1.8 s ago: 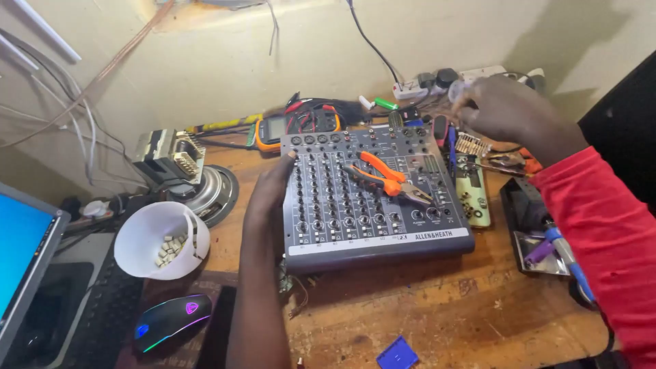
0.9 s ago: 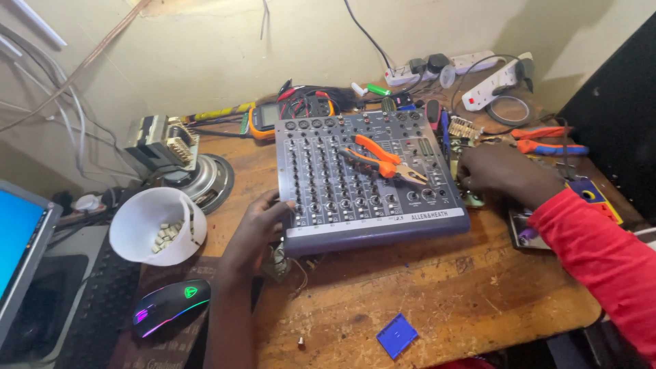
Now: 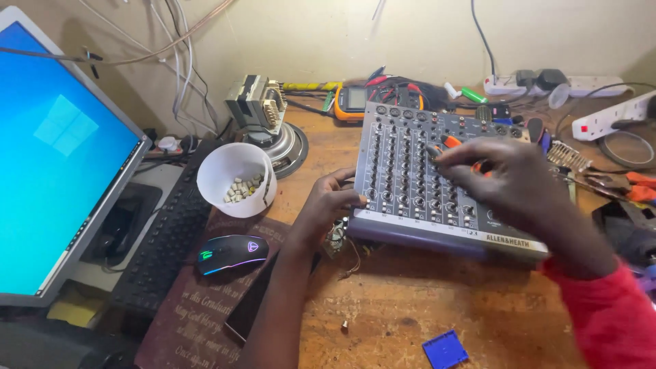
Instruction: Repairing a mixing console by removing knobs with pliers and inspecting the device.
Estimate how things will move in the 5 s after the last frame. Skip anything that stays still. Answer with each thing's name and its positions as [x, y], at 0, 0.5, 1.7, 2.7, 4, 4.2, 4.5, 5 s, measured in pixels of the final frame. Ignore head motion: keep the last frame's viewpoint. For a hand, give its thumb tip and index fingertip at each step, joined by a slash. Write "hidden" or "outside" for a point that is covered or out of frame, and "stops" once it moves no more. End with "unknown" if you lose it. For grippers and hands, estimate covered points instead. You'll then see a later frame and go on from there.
small metal nut: [434, 154] [361, 190] [367, 193] stops
left hand: [363, 201]/[373, 172] [364, 199]/[366, 170] [374, 191]/[367, 168] [371, 194]/[367, 167] [370, 190]/[365, 167] stops
right hand: [445, 173]/[438, 164] [373, 192]/[360, 186] [374, 195]/[372, 187] [372, 196]/[373, 188] stops

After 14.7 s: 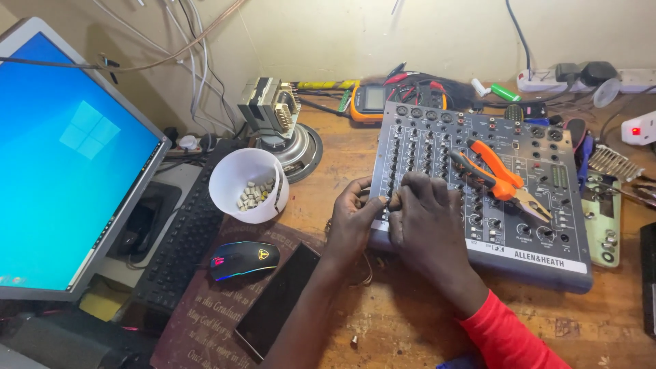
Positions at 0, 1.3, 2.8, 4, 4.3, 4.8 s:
small metal nut: hidden hidden hidden [561, 173] [401, 181] [385, 190]
left hand: [388, 198]/[384, 178] [386, 202]/[386, 180] [403, 122]/[404, 126] [391, 178]/[405, 154] [389, 191]/[390, 155] [381, 196]/[385, 156]
right hand: [398, 214]/[399, 213] [398, 213]/[399, 213] [427, 126]/[415, 98] [566, 177]/[569, 183] [405, 185]/[401, 178] [393, 188]/[384, 184]

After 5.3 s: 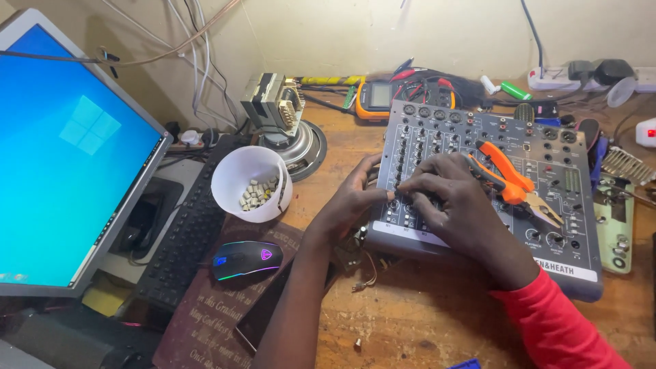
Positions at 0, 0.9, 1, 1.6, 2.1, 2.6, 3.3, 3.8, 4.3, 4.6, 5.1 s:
left hand: [398, 200]/[393, 156] [397, 193]/[396, 159] [398, 190]/[398, 157] [398, 191]/[394, 158] [395, 193]/[391, 162] stops
right hand: [412, 194]/[401, 190] [417, 192]/[405, 189] [414, 197]/[402, 192] [411, 197]/[405, 193] [411, 196]/[403, 193] [414, 203]/[400, 196] [414, 196]/[403, 187] [412, 203]/[401, 192] [411, 203]/[401, 197] [411, 208]/[405, 202] [413, 203]/[401, 197]

